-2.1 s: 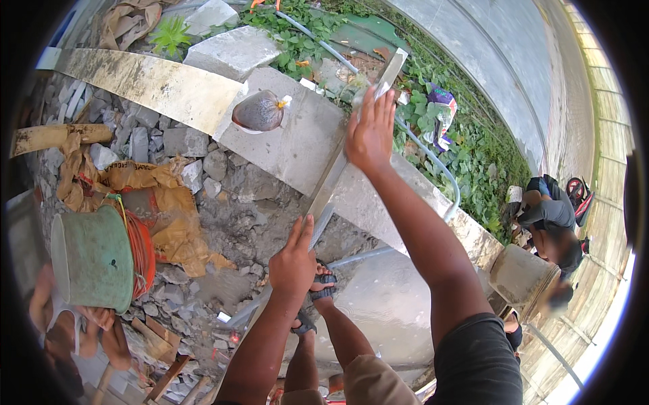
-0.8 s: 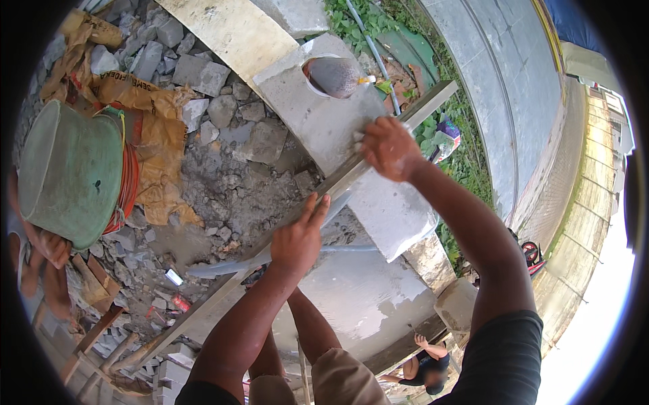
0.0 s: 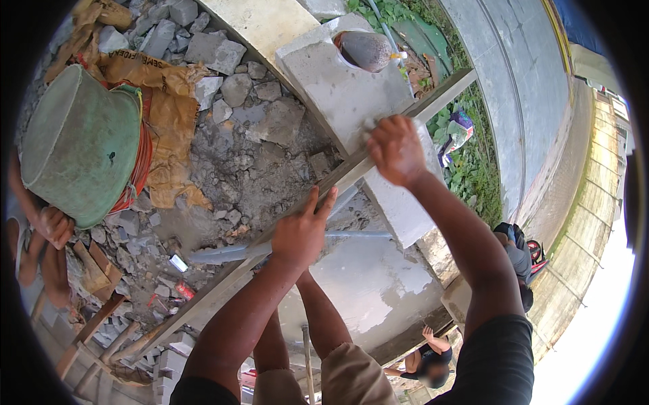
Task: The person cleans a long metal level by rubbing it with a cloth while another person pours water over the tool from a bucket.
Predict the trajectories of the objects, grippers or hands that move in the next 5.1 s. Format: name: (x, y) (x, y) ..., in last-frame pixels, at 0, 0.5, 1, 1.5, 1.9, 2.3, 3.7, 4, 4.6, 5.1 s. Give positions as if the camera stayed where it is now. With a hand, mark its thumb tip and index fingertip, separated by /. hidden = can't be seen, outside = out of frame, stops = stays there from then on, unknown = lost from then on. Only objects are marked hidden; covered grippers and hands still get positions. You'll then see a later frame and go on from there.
long metal level: (264, 243) (265, 245) (301, 211) (294, 211) (293, 210) (300, 209) (294, 213) (293, 210) (296, 215) (287, 219)
crumpled white cloth: (375, 127) (393, 112) (459, 75) (427, 79) (425, 72) (460, 58) (400, 128) (373, 152) (416, 110) (450, 91)
light blue water hose: (208, 256) (210, 256) (229, 248) (292, 257) (289, 256) (296, 253) (295, 247) (291, 249) (299, 255) (292, 252)
left hand: (314, 230)/(331, 190) (308, 224)/(328, 189) (309, 216)/(331, 186) (292, 211)/(318, 182) (293, 211)/(313, 182) (295, 216)/(319, 189) (291, 214)/(313, 187) (290, 214)/(311, 187) (292, 211)/(319, 184) (276, 235)/(305, 197)
right hand: (373, 140)/(377, 139) (388, 127)/(391, 124) (456, 75)/(475, 75) (420, 85)/(438, 93) (413, 76)/(426, 82) (445, 61)/(453, 67) (392, 126)/(396, 121) (366, 151)/(355, 156) (414, 108)/(400, 113) (436, 93)/(455, 94)

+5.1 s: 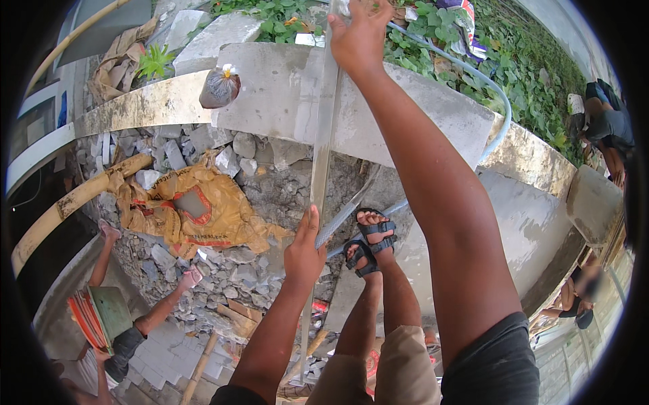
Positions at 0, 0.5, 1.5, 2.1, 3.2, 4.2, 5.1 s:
long metal level: (314, 228) (310, 241) (318, 239) (323, 262) (330, 278) (321, 313) (316, 319)
crumpled white cloth: (347, 6) (322, 93) (349, 180) (327, 215) (303, 242) (313, 310) (317, 229)
light blue water hose: (333, 253) (330, 258) (271, 288) (282, 287) (287, 289) (289, 302) (293, 313)
left hand: (320, 243)/(312, 205) (313, 248)/(300, 223) (315, 260)/(304, 229) (327, 279)/(314, 269) (323, 313)/(313, 305) (316, 335)/(310, 327) (307, 340)/(302, 333)
right hand: (337, 24)/(355, 2) (321, 108)/(334, 83) (331, 188)/(342, 169) (307, 255)/(332, 241) (300, 268)/(314, 248) (311, 315)/(311, 303) (341, 237)/(317, 234)

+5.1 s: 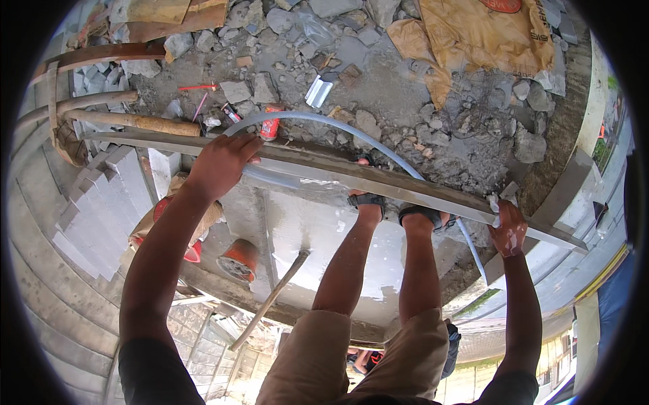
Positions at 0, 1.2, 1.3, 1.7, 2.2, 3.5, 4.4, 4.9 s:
long metal level: (324, 172) (435, 218) (430, 219) (416, 213) (406, 200) (412, 183) (406, 185) (396, 189)
crumpled white cloth: (500, 200) (461, 220) (460, 221) (525, 242) (523, 230) (558, 238) (574, 248) (574, 250)
light blue water hose: (304, 115) (395, 148) (395, 148) (393, 150) (381, 146) (366, 141) stops
left hand: (245, 159)/(259, 144) (363, 213)/(372, 191) (359, 212)/(368, 195) (348, 214)/(357, 203) (330, 211)/(342, 195) (311, 193)/(319, 185) (304, 198)/(316, 188) (315, 195)/(325, 189)
right hand: (489, 222)/(499, 202) (460, 228)/(466, 222) (455, 233)/(462, 227) (516, 245)/(534, 234) (517, 233)/(529, 240) (554, 241)/(561, 251) (569, 244)/(573, 252) (573, 249)/(577, 257)

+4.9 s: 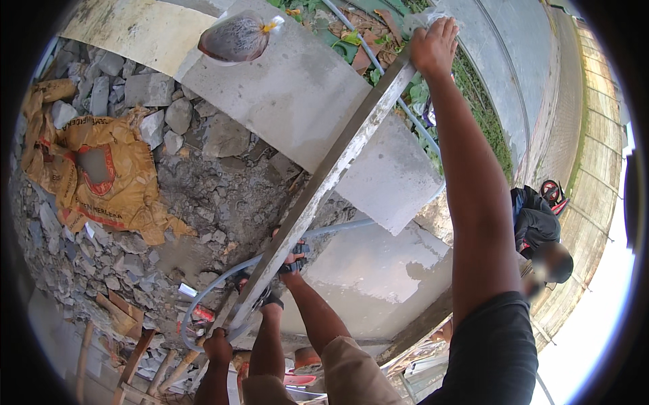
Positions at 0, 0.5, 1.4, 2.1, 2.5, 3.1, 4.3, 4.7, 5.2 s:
long metal level: (269, 265) (253, 287) (249, 323) (257, 313) (252, 318) (234, 327) (227, 312) (214, 325) (208, 327)
crumpled white cloth: (426, 22) (277, 227) (226, 318) (262, 282) (226, 342) (258, 293) (233, 328) (222, 339) (212, 329)
light blue water hose: (208, 290) (207, 293) (201, 296) (198, 302) (191, 313) (187, 327) (188, 381) (190, 378) (195, 382)
left hand: (223, 340)/(222, 334) (224, 339)/(223, 333) (224, 355)/(217, 344) (220, 357)/(212, 347) (215, 358)/(211, 349) (217, 355)/(203, 346) (197, 377)/(193, 381) (200, 373)/(194, 377) (198, 382)/(199, 381)
right hand: (419, 27)/(445, 16) (269, 246)/(293, 220) (230, 340)/(224, 324) (274, 292)/(253, 280) (234, 344)/(220, 339) (264, 299)/(250, 285) (234, 325)/(224, 325) (223, 335)/(213, 339) (205, 331)/(201, 323)

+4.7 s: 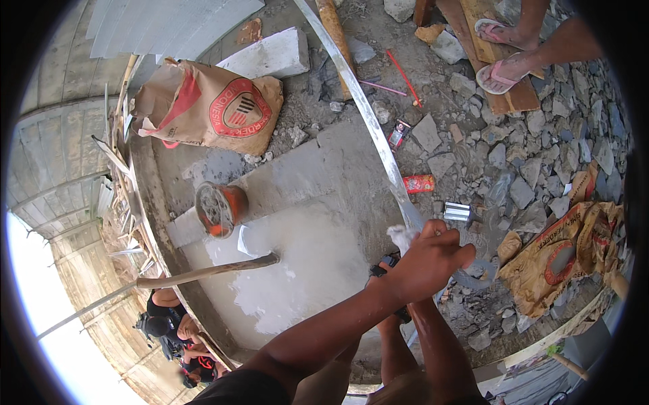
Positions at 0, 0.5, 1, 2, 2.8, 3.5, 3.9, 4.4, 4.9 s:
long metal level: (408, 213) (407, 189) (413, 253) (409, 242) (404, 219) (411, 213) (403, 208) stops
crumpled white cloth: (402, 238) (427, 248) (469, 291) hidden hidden hidden hidden hidden hidden
light blue water hose: (475, 280) (454, 247) (453, 228) (425, 237) (385, 219) (387, 204) (376, 195) (360, 119) (361, 120)
left hand: (447, 265)/(460, 261) (439, 229)/(437, 230) (467, 288)/(468, 286) (423, 333)/(419, 312) (455, 317)/(445, 291) (457, 323)/(456, 304) (446, 315)/(444, 298) (420, 299)/(415, 284) (424, 302)/(416, 289)
right hand: (410, 258)/(417, 240) (439, 254)/(443, 246) (488, 295)/(497, 275) (421, 218)/(427, 204) (362, 153)/(366, 140) (360, 138)/(361, 122) (352, 126)/(352, 110) stops

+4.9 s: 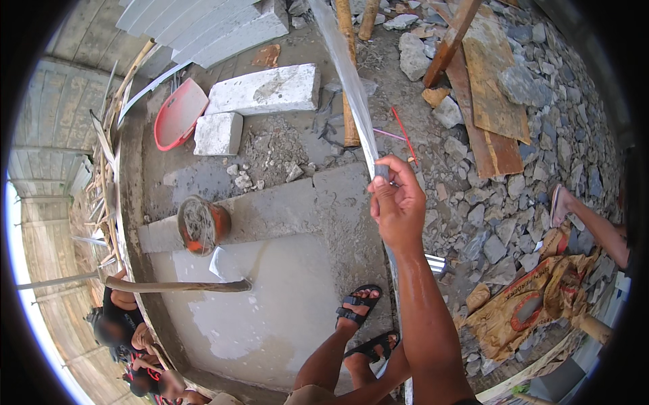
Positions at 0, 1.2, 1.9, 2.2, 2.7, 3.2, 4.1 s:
long metal level: (390, 253) (402, 275) (399, 240) (396, 236) (396, 234) (395, 291) (383, 312)
light blue water hose: (382, 174) (462, 322) (467, 315) (467, 315) (436, 277) (475, 333) (463, 347)
left hand: (400, 342)/(393, 330) (406, 249)/(400, 247) (402, 233)/(398, 238) (395, 262)/(391, 263) (385, 293)/(378, 286) (411, 313)/(404, 300) (404, 325)/(398, 323)
right hand: (374, 178)/(375, 162) (415, 315)/(417, 302) (426, 278)/(427, 266) (428, 271)/(429, 257) (428, 274)/(432, 258) (434, 352)/(437, 344) (406, 391)/(405, 385)

